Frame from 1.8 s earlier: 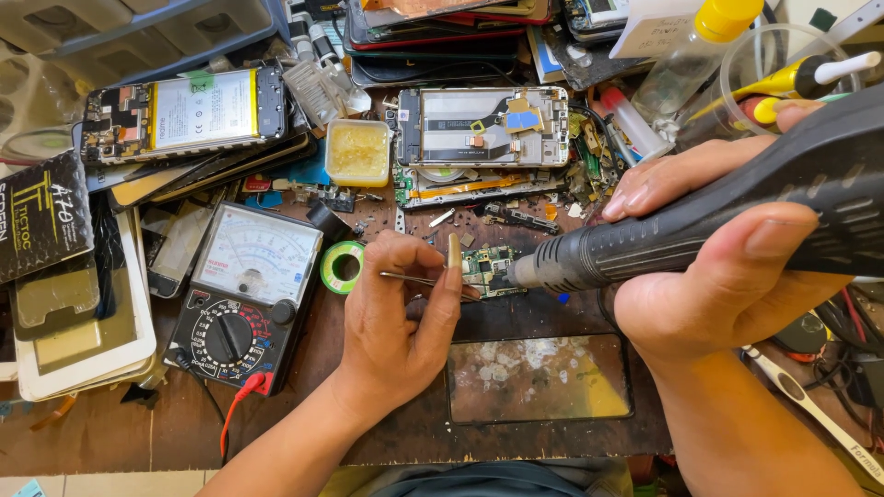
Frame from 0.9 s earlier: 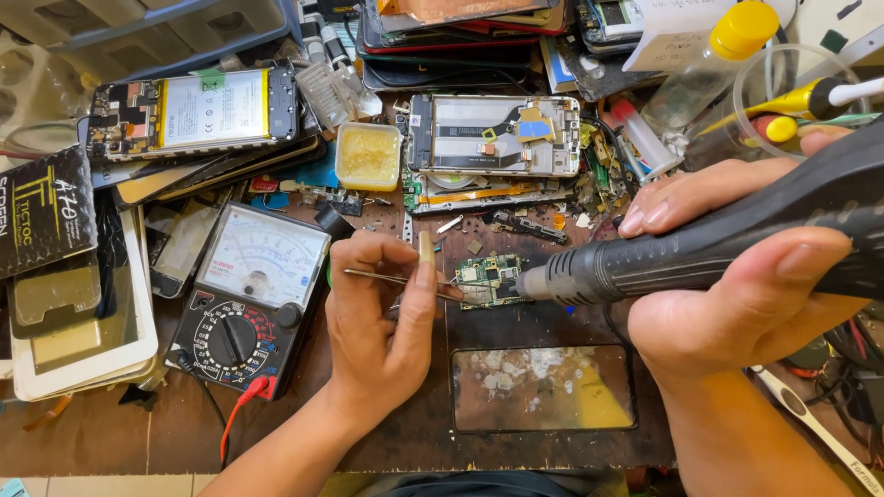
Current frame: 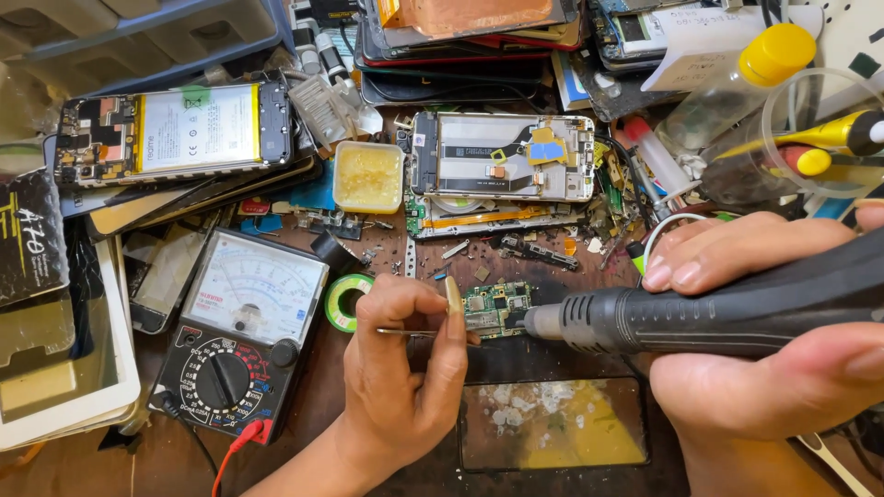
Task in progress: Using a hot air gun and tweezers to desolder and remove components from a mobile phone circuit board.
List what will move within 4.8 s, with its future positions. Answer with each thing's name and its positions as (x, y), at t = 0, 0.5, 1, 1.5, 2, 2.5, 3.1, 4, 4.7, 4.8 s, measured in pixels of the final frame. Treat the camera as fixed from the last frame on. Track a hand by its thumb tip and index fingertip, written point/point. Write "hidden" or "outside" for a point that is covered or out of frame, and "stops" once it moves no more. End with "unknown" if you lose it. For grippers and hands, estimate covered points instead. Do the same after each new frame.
black hot air gun: (725, 312) (728, 311) (758, 320) (770, 323) (768, 323) (766, 323) stops
thin plain metal tweezers: (421, 331) (439, 341) (483, 392) (496, 401) (496, 396) (489, 387) (484, 378) stops
left hand: (451, 322)/(436, 308) (458, 333)/(437, 319) (479, 362)/(458, 350) (481, 363)/(460, 350) (482, 360)/(461, 347) (478, 355)/(453, 341) (473, 342)/(448, 331) stops
right hand: (876, 354)/(838, 214) (879, 352)/(723, 282) outside/(858, 227) outside/(867, 235) outside/(868, 232) outside/(865, 232) outside/(865, 232) outside/(859, 226) stops

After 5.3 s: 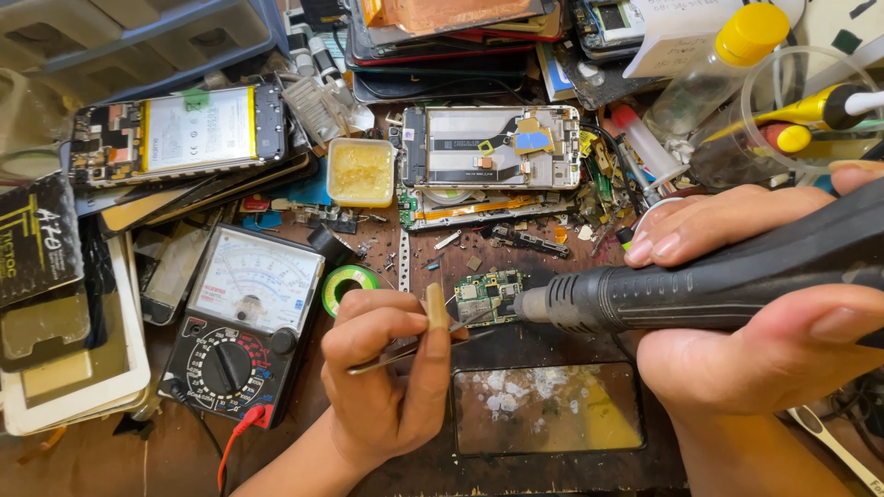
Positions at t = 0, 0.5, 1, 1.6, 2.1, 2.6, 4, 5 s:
black hot air gun: (718, 280) (754, 290) (763, 295) (777, 289) (764, 296) stops
thin plain metal tweezers: (407, 353) (270, 409) (343, 402) (352, 388) (351, 402) stops
perforated metal tweezers: (405, 268) (405, 268) (405, 268) (405, 268) (402, 297) (408, 347) (409, 352) (382, 438)
left hand: (434, 330)/(405, 326) (292, 421)/(263, 408) (358, 445)/(366, 410) (411, 469)/(369, 384) (472, 483)/(429, 364) outside/(427, 417) outside/(419, 409) outside/(373, 478)
right hand: (847, 312)/(789, 201) outside/(864, 216) (880, 316)/(849, 198) (869, 305)/(856, 186) (876, 312)/(871, 203) (878, 312)/(858, 202) (877, 308)/(857, 203) (861, 311)/(852, 203)

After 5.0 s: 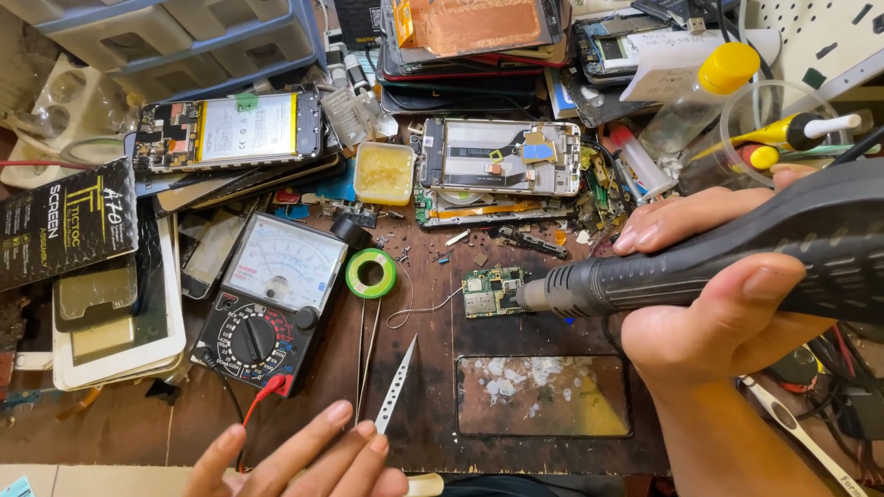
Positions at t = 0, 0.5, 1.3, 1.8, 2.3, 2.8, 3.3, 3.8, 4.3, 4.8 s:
perforated metal tweezers: (392, 398) (383, 359) (289, 299) (330, 169) (332, 177) (328, 178) (463, 210) (476, 204) (454, 200) (291, 181)
left hand: (398, 477)/(381, 436) (403, 350)/(400, 350) (307, 282)/(314, 292) (334, 155)/(344, 159) (331, 167)/(334, 170) (327, 166)/(331, 160) (458, 205)/(468, 188) (473, 199)/(483, 177) (430, 191)/(449, 175) (289, 172)/(287, 168)
right hand: (770, 262)/(780, 192) (763, 253)/(776, 187) (766, 255)/(776, 189) (772, 255)/(777, 189) (773, 260)/(779, 199) (775, 263)/(771, 189) (763, 266)/(754, 201) (761, 256)/(733, 209) (752, 265)/(758, 195) (749, 261)/(708, 211)

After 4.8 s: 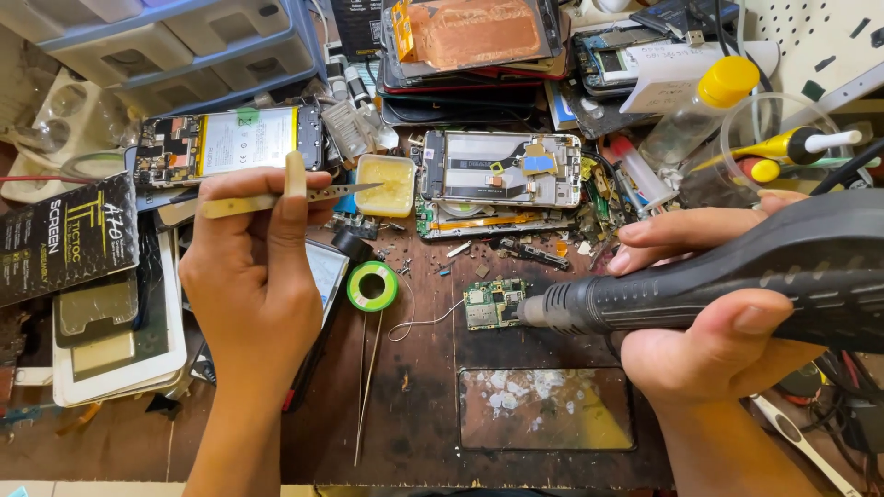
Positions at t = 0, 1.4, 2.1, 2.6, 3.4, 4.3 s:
perforated metal tweezers: (293, 197) (329, 200) (319, 198) (346, 234) (439, 335) (443, 353)
left hand: (291, 192)/(289, 188) (333, 195)/(328, 197) (322, 192)/(320, 196) (362, 231)/(350, 221) (441, 335)/(439, 326) (442, 356)/(443, 350)
right hand: (762, 289)/(715, 231) (758, 300)/(761, 223) (761, 294)/(734, 225) (763, 287)/(770, 220) (777, 291)/(735, 226) (772, 287)/(781, 219)

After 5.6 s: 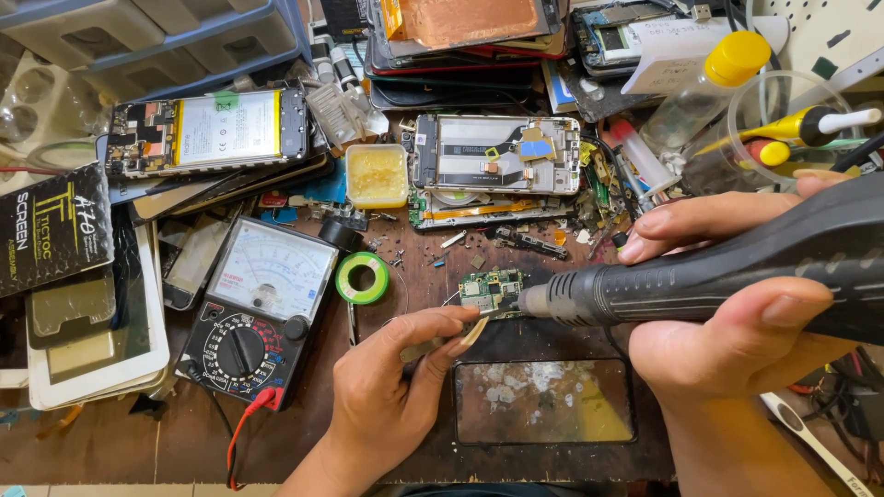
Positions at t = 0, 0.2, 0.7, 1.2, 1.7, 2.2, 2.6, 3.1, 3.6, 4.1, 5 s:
black hot air gun: (713, 275) (711, 274) (710, 274) (709, 274) (708, 274) (706, 275) (705, 267) (709, 260) (695, 256) (708, 263) (701, 272)
perforated metal tweezers: (453, 335) (453, 336) (452, 335) (452, 335) (442, 335) (431, 334) (415, 337) (373, 228) (430, 262) (425, 257) (432, 268)
left hand: (455, 340)/(453, 329) (453, 340)/(454, 329) (452, 340)/(453, 329) (453, 340)/(454, 332) (440, 341)/(444, 333) (430, 336)/(433, 328) (412, 339)/(412, 333) (367, 229)/(359, 215) (434, 262)/(438, 255) (429, 248)/(430, 251) (426, 248)/(440, 260)
right hand: (784, 280)/(787, 206) (787, 278)/(789, 205) (784, 280)/(778, 207) (778, 275)/(753, 209) (793, 278)/(749, 209) (794, 289)/(766, 212) (781, 279)/(771, 210) (774, 266)/(771, 192) (783, 270)/(761, 195) (798, 265)/(784, 198) (784, 281)/(740, 217)

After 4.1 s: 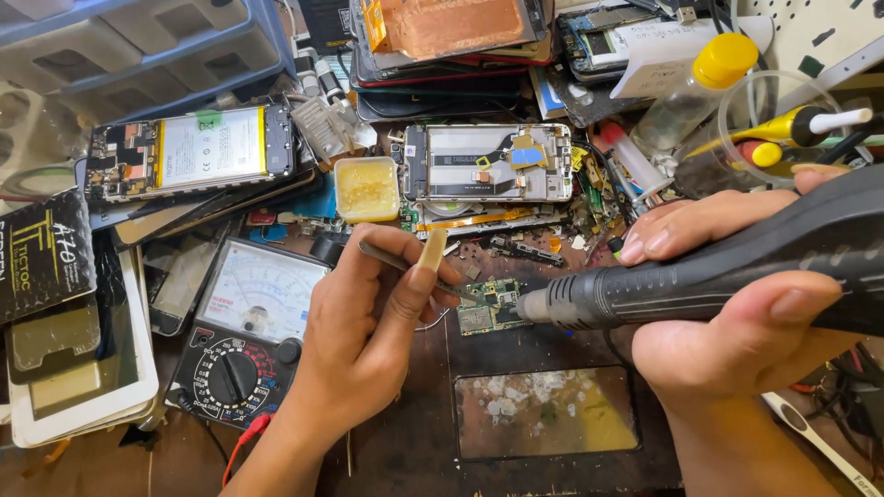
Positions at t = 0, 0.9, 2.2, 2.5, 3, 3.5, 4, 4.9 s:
perforated metal tweezers: (421, 275) (429, 287) (433, 289) (433, 291) (441, 296) stops
left hand: (425, 266)/(426, 269) (422, 267)/(437, 278) (417, 269)/(439, 289) (414, 266)/(439, 289) (429, 273)/(449, 292) stops
right hand: (809, 281)/(786, 206) (796, 299)/(741, 226) (782, 307)/(776, 205) (794, 309)/(777, 215) (796, 300)/(789, 214) (799, 297)/(786, 212) (782, 297)/(788, 205) (789, 293)/(793, 207)

